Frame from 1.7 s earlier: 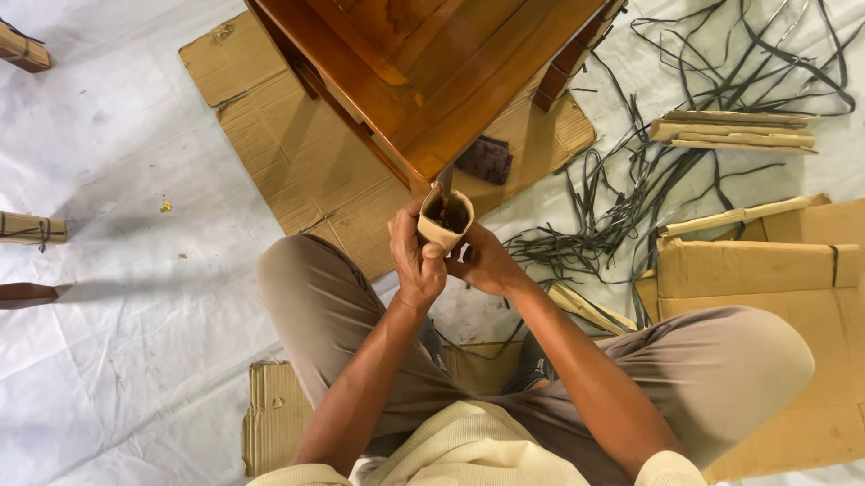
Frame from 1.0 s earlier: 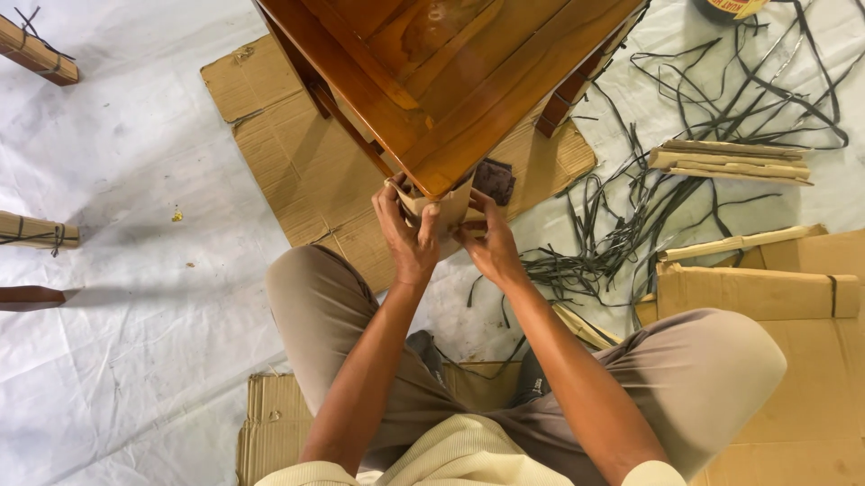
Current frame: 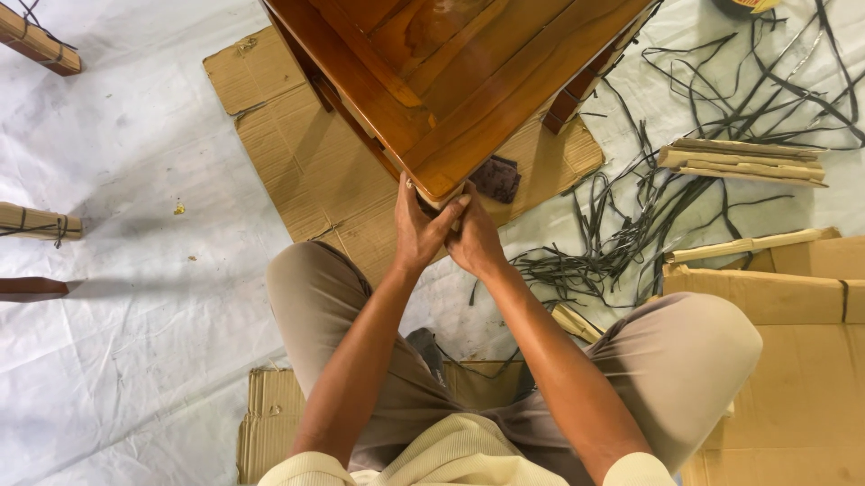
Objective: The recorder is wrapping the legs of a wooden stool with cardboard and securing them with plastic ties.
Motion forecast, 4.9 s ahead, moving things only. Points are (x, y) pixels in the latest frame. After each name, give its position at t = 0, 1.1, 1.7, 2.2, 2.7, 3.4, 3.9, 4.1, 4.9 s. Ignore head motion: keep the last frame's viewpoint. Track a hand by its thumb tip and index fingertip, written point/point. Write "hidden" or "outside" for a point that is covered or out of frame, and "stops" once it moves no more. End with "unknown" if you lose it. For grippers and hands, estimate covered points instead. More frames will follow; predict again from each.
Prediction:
black plastic tie: hidden hidden hidden hidden (498, 262) (484, 230) (509, 261) (514, 261) (471, 197)
left hand: (463, 195)/(429, 164) (468, 201)/(428, 159) (482, 272)/(455, 260) (499, 300)/(485, 284) (492, 302)/(484, 279) (487, 233)/(488, 243) (508, 257)/(507, 258) (508, 263)/(506, 259) (447, 217)/(408, 178)
right hand: (437, 217)/(453, 176) (443, 238)/(468, 198) (494, 269)/(502, 249) (525, 283)/(536, 270) (507, 278)/(514, 260) (483, 273)/(480, 263) (519, 250)/(510, 245) (525, 243)/(519, 245) (461, 199)/(458, 182)

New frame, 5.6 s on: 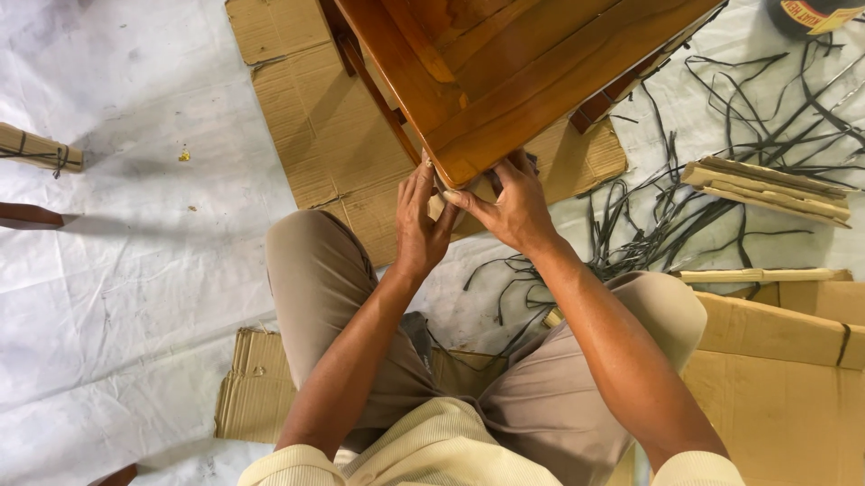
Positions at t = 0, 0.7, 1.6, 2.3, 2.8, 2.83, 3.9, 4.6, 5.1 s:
black plastic tie: (459, 165) (419, 140) (432, 200) (448, 192) (451, 199) (451, 199) (453, 194) (451, 195) (454, 186)
left hand: (459, 196)/(427, 149) (419, 149)/(437, 142) (445, 196)/(444, 192) (452, 215)/(448, 212) (467, 238)/(459, 232) (465, 239)/(458, 232) (441, 212)/(441, 214) (421, 203)/(440, 201) (444, 197)/(449, 198)
right hand: (450, 194)/(469, 156) (446, 190)/(464, 157) (462, 197)/(483, 166) (465, 204)/(464, 204) (462, 203)/(454, 200) (462, 203)/(454, 200) (464, 209)/(467, 199) stops

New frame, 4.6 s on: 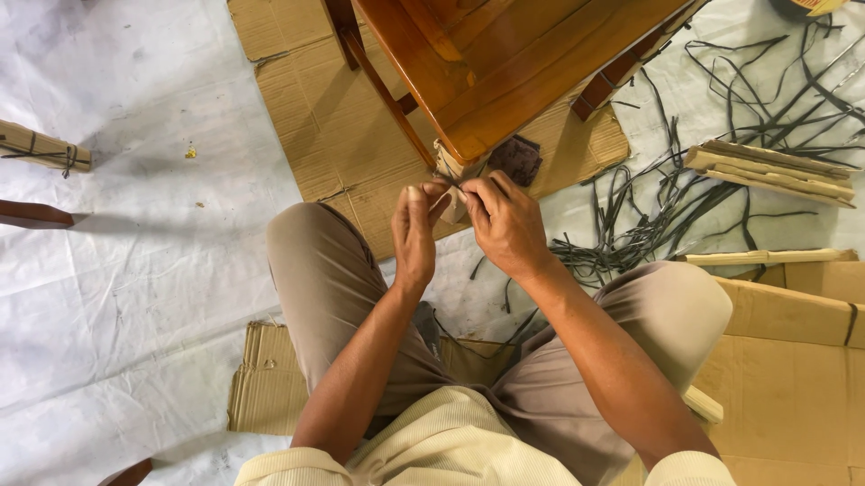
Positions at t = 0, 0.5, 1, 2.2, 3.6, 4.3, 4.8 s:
black plastic tie: (451, 182) (454, 173) (456, 182) (460, 165) (456, 180) stops
left hand: (421, 191)/(441, 189) (444, 185)/(449, 186) (454, 200)/(452, 181) (434, 165)/(430, 164) (443, 189)/(444, 189) (450, 175)/(451, 177) (450, 177)/(449, 175)
right hand: (464, 193)/(468, 188) (463, 190)/(471, 189) (465, 192)/(466, 185) (490, 166)/(498, 162) (464, 186)/(460, 175) (467, 190)/(463, 179) (466, 191)/(464, 181)

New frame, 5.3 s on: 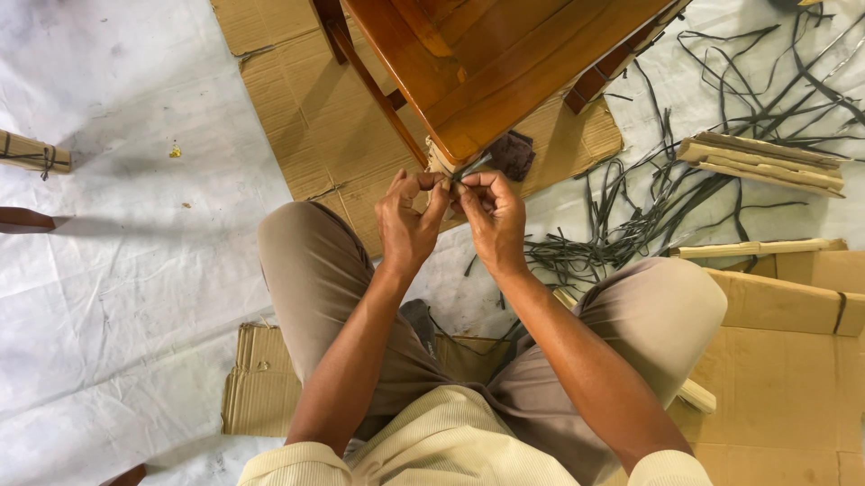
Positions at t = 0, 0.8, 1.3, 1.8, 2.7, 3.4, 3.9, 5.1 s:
left hand: (444, 179)/(443, 180) (441, 189)/(437, 177) (442, 181)/(441, 177) (442, 171)/(439, 167) (450, 187)/(453, 189) (461, 180)/(451, 190) (511, 230)/(501, 237) (506, 292)/(497, 283)
right hand: (461, 188)/(463, 182) (456, 193)/(452, 183) (454, 194)/(453, 185) (465, 202)/(471, 200) (457, 214)/(461, 214) (469, 219)/(474, 219) (495, 250)/(503, 249) (520, 259)/(525, 253)

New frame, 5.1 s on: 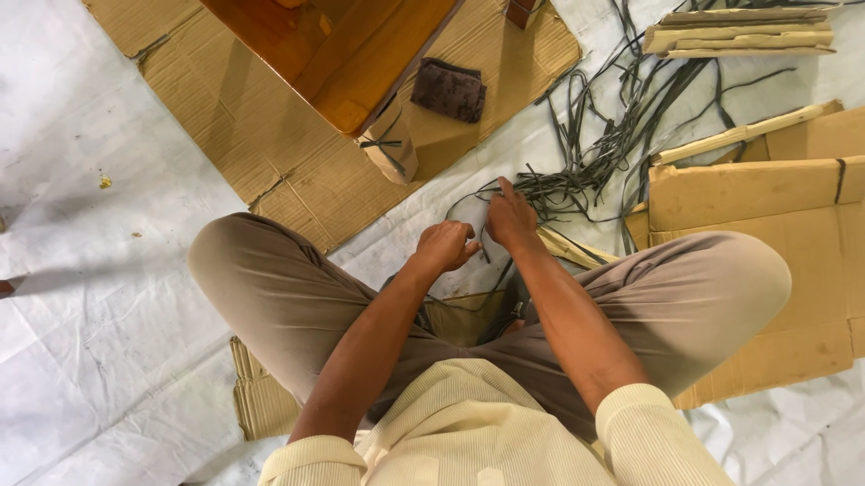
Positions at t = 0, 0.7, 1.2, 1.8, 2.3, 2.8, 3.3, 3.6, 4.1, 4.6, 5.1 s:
black plastic tie: (466, 198) (463, 197) (432, 185) (450, 116) (443, 159) (419, 123) (407, 168) (396, 186) (395, 192) (394, 177) (387, 179)
left hand: (478, 247)/(469, 239) (464, 190)/(464, 175) (407, 172)/(433, 178) (329, 131)/(325, 109) (343, 117)/(345, 101) (349, 174)/(354, 181) (395, 190)/(397, 194) (395, 190)/(397, 196) (396, 190)/(400, 194) (404, 195)/(404, 195) (383, 207)/(383, 198)
right hand: (489, 209)/(493, 202) (451, 183)/(451, 177) (450, 176)/(445, 194) (461, 110)/(456, 117) (401, 104)/(396, 99) (440, 137)/(440, 147) (411, 185)/(410, 191) (401, 204)/(407, 213) (403, 213)/(402, 211) (388, 182)/(398, 180) (391, 187)/(389, 177)

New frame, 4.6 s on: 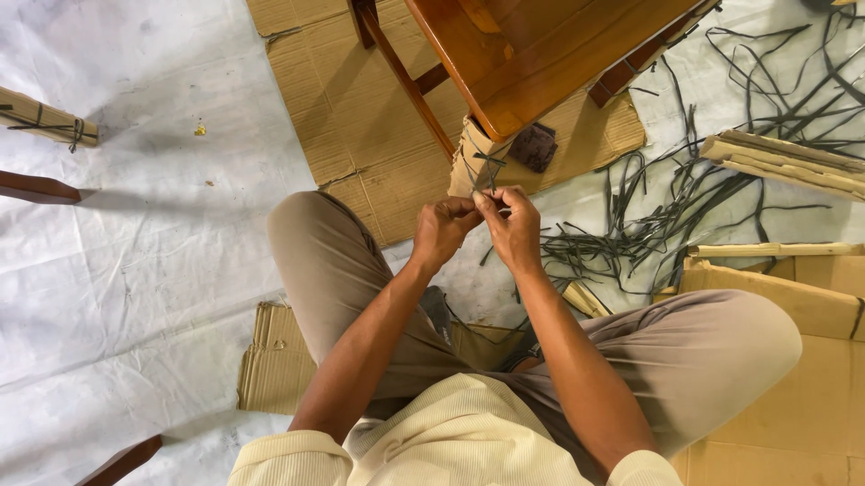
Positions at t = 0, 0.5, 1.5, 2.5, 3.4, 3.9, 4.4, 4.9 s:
left hand: (481, 211)/(478, 212) (462, 217)/(462, 209) (463, 176)/(467, 181) (458, 196)/(454, 192) (441, 159)/(435, 163) (448, 188)/(455, 180) (458, 202)/(463, 195) (459, 171)/(461, 177)
right hand: (477, 195)/(483, 196) (480, 201)/(479, 191) (482, 190)/(481, 184) (480, 195)/(481, 182) (482, 193)/(485, 183) (493, 183)/(495, 181) (480, 194)/(471, 176) (474, 190)/(472, 180)

